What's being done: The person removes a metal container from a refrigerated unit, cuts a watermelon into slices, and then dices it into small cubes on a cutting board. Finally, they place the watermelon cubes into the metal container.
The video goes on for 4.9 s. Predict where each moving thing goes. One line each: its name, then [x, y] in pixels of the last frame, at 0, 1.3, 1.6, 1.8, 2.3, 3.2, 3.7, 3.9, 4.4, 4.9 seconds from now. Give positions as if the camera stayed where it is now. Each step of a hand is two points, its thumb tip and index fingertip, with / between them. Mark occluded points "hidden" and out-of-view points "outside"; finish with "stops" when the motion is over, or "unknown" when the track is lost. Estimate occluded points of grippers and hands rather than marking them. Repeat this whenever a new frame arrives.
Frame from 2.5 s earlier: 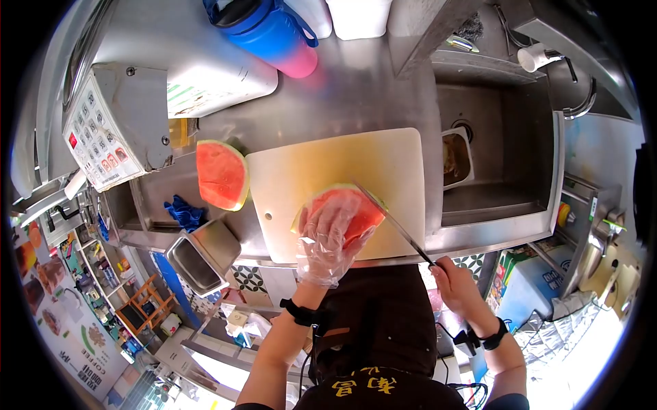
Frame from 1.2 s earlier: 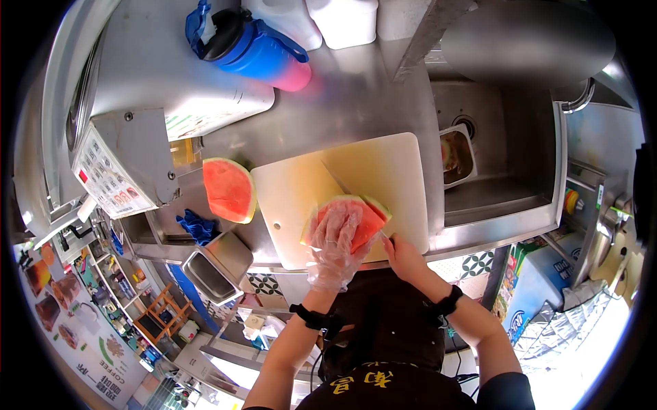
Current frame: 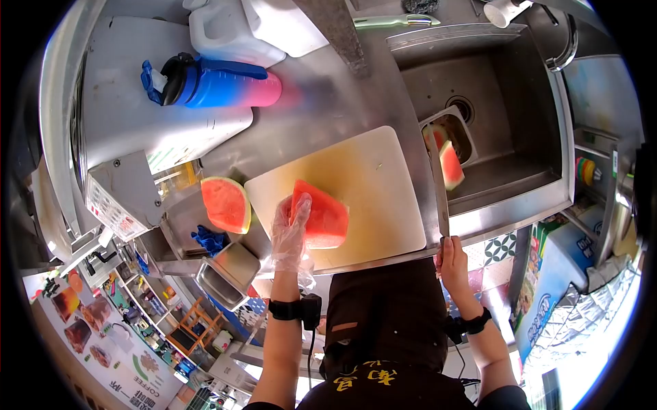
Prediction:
kitchen knife with black handle: [442, 205] [378, 226] [377, 223] [365, 217] [340, 208] [372, 230] [405, 212] [442, 200] [402, 250] [397, 253]
large watermelon chunk: [319, 216] [325, 209] [326, 209] [321, 208] [309, 205] [344, 230] [343, 230] [344, 230] [352, 231] [352, 233]
left hand: [306, 202]/[298, 193] [331, 220]/[302, 192] [332, 218]/[305, 193] [327, 216]/[300, 189] [300, 204]/[283, 187] [333, 223]/[317, 210] [327, 224]/[315, 210] [325, 225]/[315, 212] [348, 238]/[326, 226] [337, 228]/[333, 228]
right hand: [444, 240]/[440, 249] [398, 262]/[401, 263] [400, 259]/[408, 261] [387, 251]/[393, 258] [348, 230]/[361, 235] [386, 258]/[398, 259] [401, 235]/[409, 236] [441, 237]/[443, 235] [425, 292]/[432, 294] [417, 296]/[425, 300]

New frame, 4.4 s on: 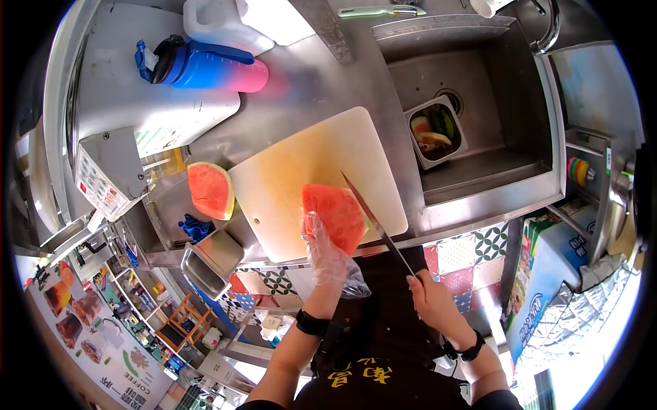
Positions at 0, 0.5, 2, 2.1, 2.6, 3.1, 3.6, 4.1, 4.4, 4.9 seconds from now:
kitchen knife with black handle: [384, 236] [379, 238] [345, 228] [328, 239] [309, 272] [332, 243] [420, 194] [394, 196] [381, 199] [376, 204]
large watermelon chunk: [334, 216] [334, 218] [311, 219] [304, 224] [294, 229] [316, 204] [331, 170] [338, 168] [323, 191] [320, 192]
left hand: [329, 223]/[308, 211] [317, 211]/[315, 213] [303, 223]/[297, 209] [278, 220]/[297, 209] [268, 241]/[285, 226] [282, 215]/[296, 204] [315, 180]/[283, 162] [329, 163]/[310, 150] [312, 205]/[296, 189] [319, 188]/[282, 174]
right hand: [409, 280]/[416, 282] [400, 283]/[409, 289] [369, 265]/[381, 261] [357, 274]/[373, 272] [346, 289]/[364, 278] [369, 272]/[385, 256] [431, 223]/[425, 234] [414, 223]/[409, 242] [405, 232]/[405, 238] [406, 241]/[410, 235]

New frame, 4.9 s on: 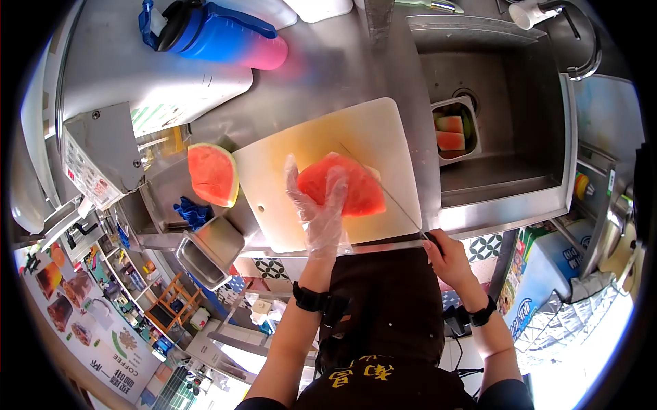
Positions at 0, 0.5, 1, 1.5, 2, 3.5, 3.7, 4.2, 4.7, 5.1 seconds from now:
kitchen knife with black handle: [395, 203] [393, 182] [420, 196] [422, 193] [393, 198] [354, 195] [351, 221] [368, 210] [359, 226] [352, 225]
large watermelon chunk: [341, 188] [345, 192] [359, 194] [359, 194] [355, 197] [315, 218] [316, 219] [322, 217] [313, 199] [312, 199]
left hand: [342, 183]/[299, 164] [355, 198]/[301, 162] [368, 194]/[323, 147] [363, 197]/[320, 154] [357, 198]/[315, 161] [324, 241]/[298, 219] [310, 232]/[299, 214] [302, 227]/[310, 211] [298, 215]/[294, 198] [299, 214]/[296, 198]
right hand: [423, 244]/[427, 237] [419, 222]/[424, 218] [451, 225]/[458, 228] [458, 221]/[464, 225] [418, 244]/[426, 242] [371, 244]/[383, 231] [374, 266]/[388, 253] [382, 252]/[396, 247] [394, 264]/[408, 249] [381, 261]/[394, 245]

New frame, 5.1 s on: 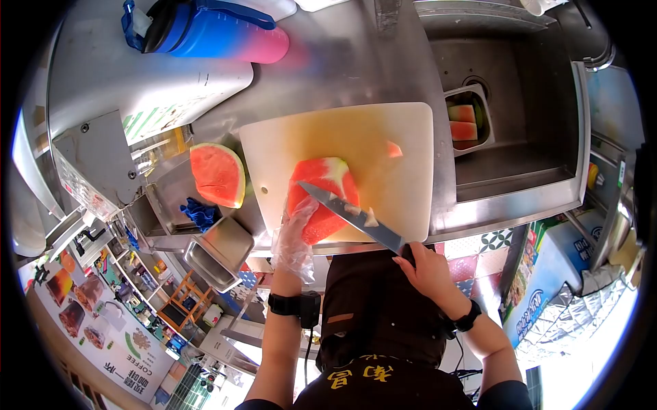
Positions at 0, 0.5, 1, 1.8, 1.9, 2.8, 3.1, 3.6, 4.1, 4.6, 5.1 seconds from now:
kitchen knife with black handle: [364, 223] [356, 189] [362, 204] [361, 202] [361, 203] [405, 201] [463, 189] [488, 193] [467, 177] [413, 197] [378, 197]
large watermelon chunk: [322, 198] [321, 200] [322, 200] [322, 200] [322, 200] [322, 200] [322, 199] [336, 203] [350, 189] [368, 186] [336, 187]
left hand: [309, 214]/[305, 196] [307, 207]/[304, 189] [309, 210]/[301, 185] [310, 213]/[299, 186] [311, 216]/[300, 187] [310, 220]/[304, 200] [311, 222]/[308, 205] [320, 205]/[317, 189] [340, 199]/[324, 170] [388, 209]/[353, 156] [345, 209]/[352, 178]
right hand: [396, 261]/[409, 244] [384, 227]/[399, 224] [398, 243]/[412, 239] [377, 241]/[382, 237] [377, 240]/[380, 236] [416, 236]/[419, 234] [458, 233]/[450, 240] [487, 228]/[474, 233] [461, 230]/[455, 228] [423, 237]/[424, 242] [383, 236]/[387, 229]

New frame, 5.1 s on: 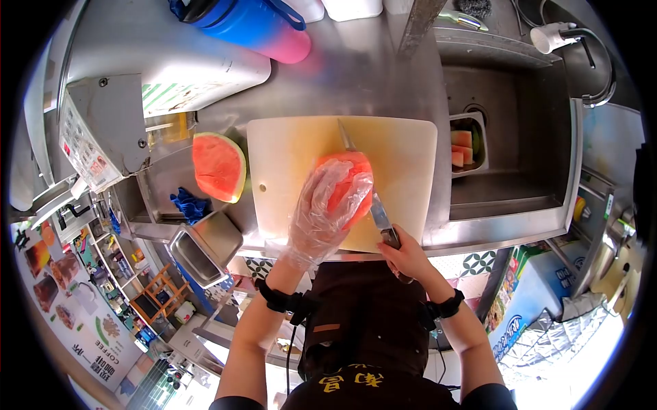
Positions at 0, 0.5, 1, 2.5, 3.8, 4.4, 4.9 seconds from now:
kitchen knife with black handle: [377, 207] [393, 204] [407, 191] [340, 210] [348, 194] [353, 207] [348, 220]
large watermelon chunk: [342, 191] [337, 194] [350, 192] [330, 185] [324, 193] [283, 208] [284, 204]
left hand: [346, 214]/[361, 183] [338, 223]/[299, 191] [350, 223]/[341, 205] [315, 224]/[312, 207] [331, 194]/[298, 184] [267, 215]/[280, 196] [285, 221]/[272, 197]
right hand: [378, 246]/[381, 239] [398, 251]/[404, 246] [414, 244]/[423, 241] [356, 263]/[368, 264] [363, 235]/[375, 234] [363, 246]/[373, 248] [344, 255]/[356, 259]

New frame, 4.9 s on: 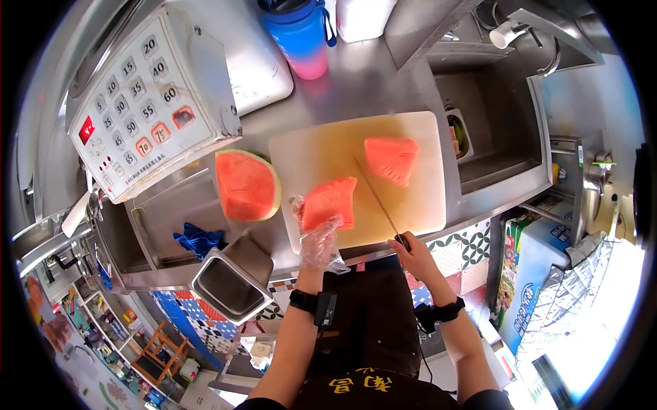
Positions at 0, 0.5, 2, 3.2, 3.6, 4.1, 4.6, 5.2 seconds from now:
kitchen knife with black handle: [385, 211] [371, 209] [379, 219] [370, 226] [373, 223] [365, 225] [375, 225] [364, 228]
large watermelon chunk: [328, 205] [336, 207] [365, 208] stops
left hand: [333, 221]/[314, 201] [330, 216]/[315, 207] [352, 230]/[344, 210] [347, 237]/[338, 224] stops
right hand: [391, 242]/[399, 246] [382, 244]/[389, 244] [412, 246]/[416, 244] [406, 255]/[408, 252] [404, 250]/[409, 248] [402, 255]/[407, 253] [398, 248]/[401, 240] [400, 258]/[404, 252]

